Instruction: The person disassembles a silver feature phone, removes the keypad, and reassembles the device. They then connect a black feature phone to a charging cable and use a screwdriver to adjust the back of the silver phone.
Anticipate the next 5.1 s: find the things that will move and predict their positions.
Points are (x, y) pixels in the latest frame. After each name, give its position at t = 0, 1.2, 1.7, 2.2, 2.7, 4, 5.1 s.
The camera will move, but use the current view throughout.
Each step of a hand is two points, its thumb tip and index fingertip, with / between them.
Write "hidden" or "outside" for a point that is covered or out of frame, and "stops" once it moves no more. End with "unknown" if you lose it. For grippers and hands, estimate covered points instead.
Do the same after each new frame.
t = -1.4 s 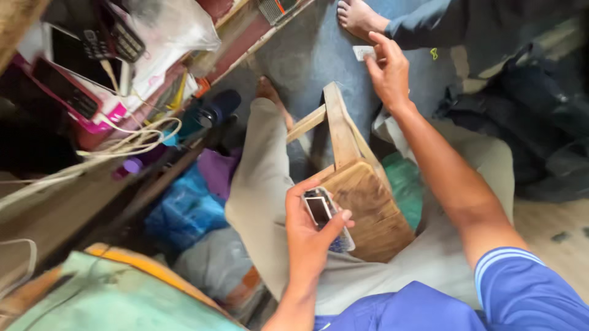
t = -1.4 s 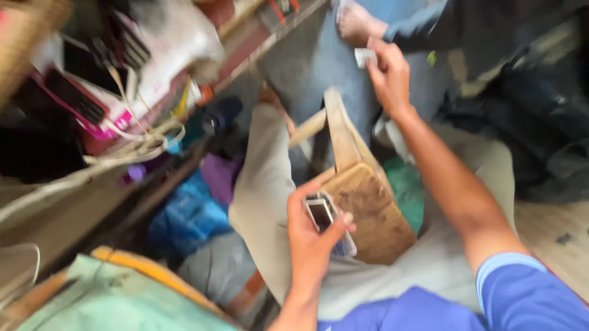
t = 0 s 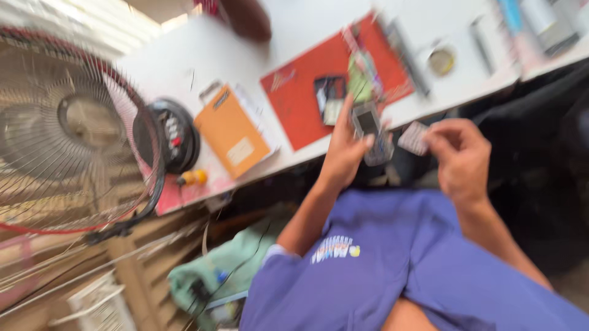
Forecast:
silver feature phone body: (371, 134) (389, 51) (371, 46) (356, 51) (350, 51) hidden (348, 54)
white keypad membrane sheet: (415, 138) (404, 65) (385, 64) (371, 69) (363, 68) stops
left hand: (376, 140)/(354, 93) (391, 80)/(358, 30) (377, 71)/(345, 15) (359, 75)/(331, 18) (355, 74)/(325, 19) unknown
right hand: (437, 140)/(444, 134) (406, 68)/(407, 56) (392, 73)/(392, 60) (376, 79)/(373, 67) (369, 78)/(366, 67) stops

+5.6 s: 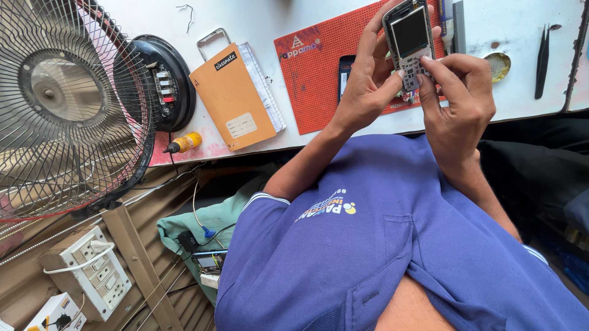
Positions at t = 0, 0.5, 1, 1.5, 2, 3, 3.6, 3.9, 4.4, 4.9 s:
silver feature phone body: (410, 44) (411, 46) (412, 51) (388, 54) (377, 61) (382, 66) (393, 73) (394, 59) (403, 58) (400, 54)
white keypad membrane sheet: (416, 68) (415, 73) (413, 76) (389, 75) (378, 81) (383, 89) (387, 92) (393, 81) (403, 79) (402, 75)
left hand: (408, 70)/outside (411, 72)/outside (415, 72)/(405, 1) (394, 88)/(375, 14) (381, 83)/(366, 25) (393, 83)/(381, 14) (400, 90)/(407, 21) (408, 75)/(401, 4) (410, 68)/(401, 7) (406, 66)/(393, 5)
right hand: (422, 79)/(426, 64) (423, 67)/(433, 61) (419, 66)/(430, 51) (396, 84)/(406, 57) (389, 86)/(391, 63) (399, 95)/(397, 85) (402, 88)/(405, 87) (412, 78)/(413, 66) (409, 77)/(410, 61) (404, 83)/(408, 58)

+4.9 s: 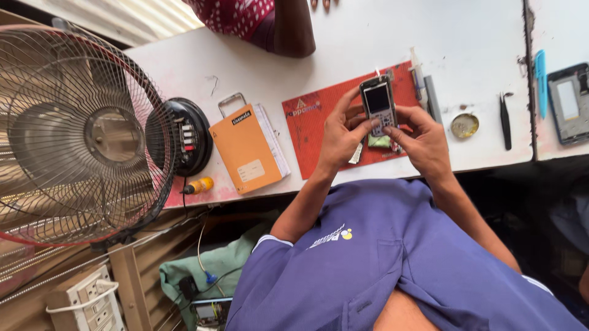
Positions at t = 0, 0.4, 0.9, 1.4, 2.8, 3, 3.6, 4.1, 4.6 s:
silver feature phone body: (379, 106) (381, 114) (377, 173) (376, 178) (373, 175) (373, 174) (373, 173) (371, 173) (376, 163)
white keypad membrane sheet: (383, 122) (385, 129) (376, 187) (375, 190) (372, 190) (371, 190) (371, 190) (371, 189) (377, 180)
left hand: (384, 114)/(369, 70) (377, 108)/(369, 72) (372, 151)/(379, 143) (369, 164)/(379, 150) (363, 176)/(370, 142) (365, 186)/(365, 138) (363, 185)/(364, 139) (360, 187)/(362, 140) (367, 177)/(364, 131)
right hand: (386, 129)/(388, 110) (388, 136)/(389, 118) (392, 155)/(389, 145) (391, 162)/(386, 152) (388, 174)/(384, 151) (386, 180)/(382, 148) (384, 188)/(381, 147) (377, 189)/(377, 146) (371, 179)/(382, 135)

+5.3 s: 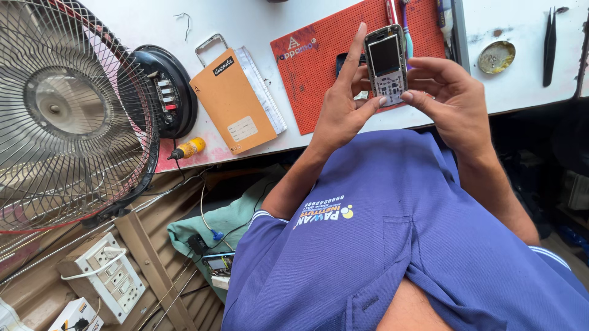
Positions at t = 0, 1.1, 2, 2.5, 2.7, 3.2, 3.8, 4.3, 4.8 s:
silver feature phone body: (387, 66) (383, 59) (363, 77) (305, 109) (309, 104) (371, 132) (377, 122) (381, 153) (406, 141)
white keypad membrane sheet: (391, 88) (389, 84) (371, 98) (315, 121) (319, 115) (375, 154) (374, 141) (373, 163) hidden
black phone front cover with keypad: (359, 72) (359, 72) (359, 72) (359, 72) (354, 87) (416, 76) (379, 60) stops
left hand: (386, 99)/(356, 29) (384, 96)/(353, 25) (379, 91)/(338, 43) (331, 116)/(278, 86) (336, 112)/(277, 80) (390, 163)/(329, 91) (397, 152)/(366, 77) (387, 170)/(394, 118) (412, 156)/(439, 110)
right hand: (401, 98)/(408, 64) (409, 89)/(403, 77) (388, 94)/(389, 86) (359, 100)/(381, 62) (359, 97)/(383, 48) (421, 73)/(415, 65) (408, 100)/(409, 78) (384, 154)/(381, 144) (425, 129)/(429, 107)

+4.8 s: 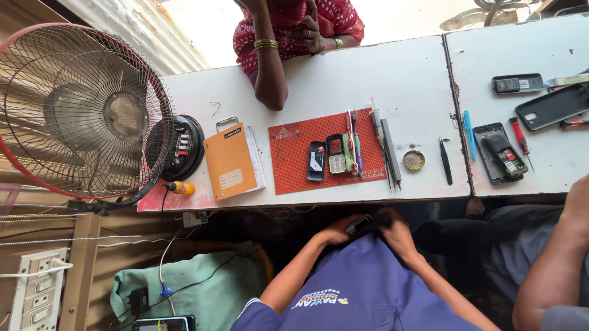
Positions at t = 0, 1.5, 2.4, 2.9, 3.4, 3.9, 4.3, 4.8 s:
silver feature phone body: (359, 224) (356, 236) (339, 223) (312, 187) (287, 131) (325, 119) (322, 120) (317, 128)
white keypad membrane sheet: hidden (348, 239) (335, 242) (306, 205) (296, 147) (332, 135) (329, 135) (322, 144)
black phone front cover with keypad: (336, 154) (336, 154) (335, 154) (367, 141) (344, 134) (347, 91) (363, 105) (364, 125)
left hand: (364, 238)/(383, 203) (357, 251)/(383, 226) (350, 250)/(323, 188) (280, 187)/(311, 148) (276, 137)/(268, 100) (317, 129)/(310, 95) (313, 128)/(305, 94) (325, 142)/(301, 102)
right hand: (372, 214)/(374, 196) (361, 243)/(362, 225) (336, 172)/(350, 146) (375, 153)/(371, 139) (375, 171)/(360, 129) (362, 124)/(369, 94) (370, 133)/(375, 106) (354, 141)/(365, 127)

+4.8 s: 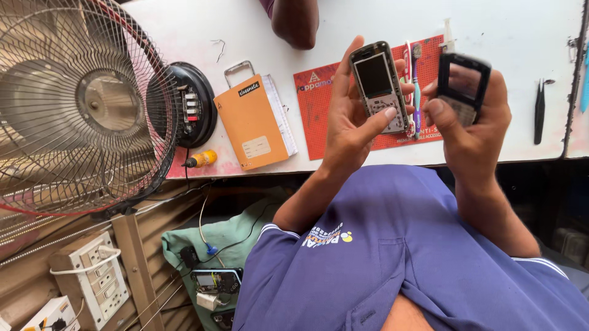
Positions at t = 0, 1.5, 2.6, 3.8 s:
silver feature phone body: (379, 88) (370, 90) (380, 78) (392, 90)
white keypad membrane sheet: (386, 113) (375, 113) (390, 97) hidden
black phone front cover with keypad: (460, 90) (421, 101) (444, 86) (398, 92)
left hand: (391, 112)/(354, 44) (384, 120)/(350, 47) (393, 96)/(350, 40) (387, 86)/(384, 56)
right hand: (428, 101)/(448, 77) (406, 111)/(415, 93) (434, 99)/(436, 62) (397, 111)/(399, 77)

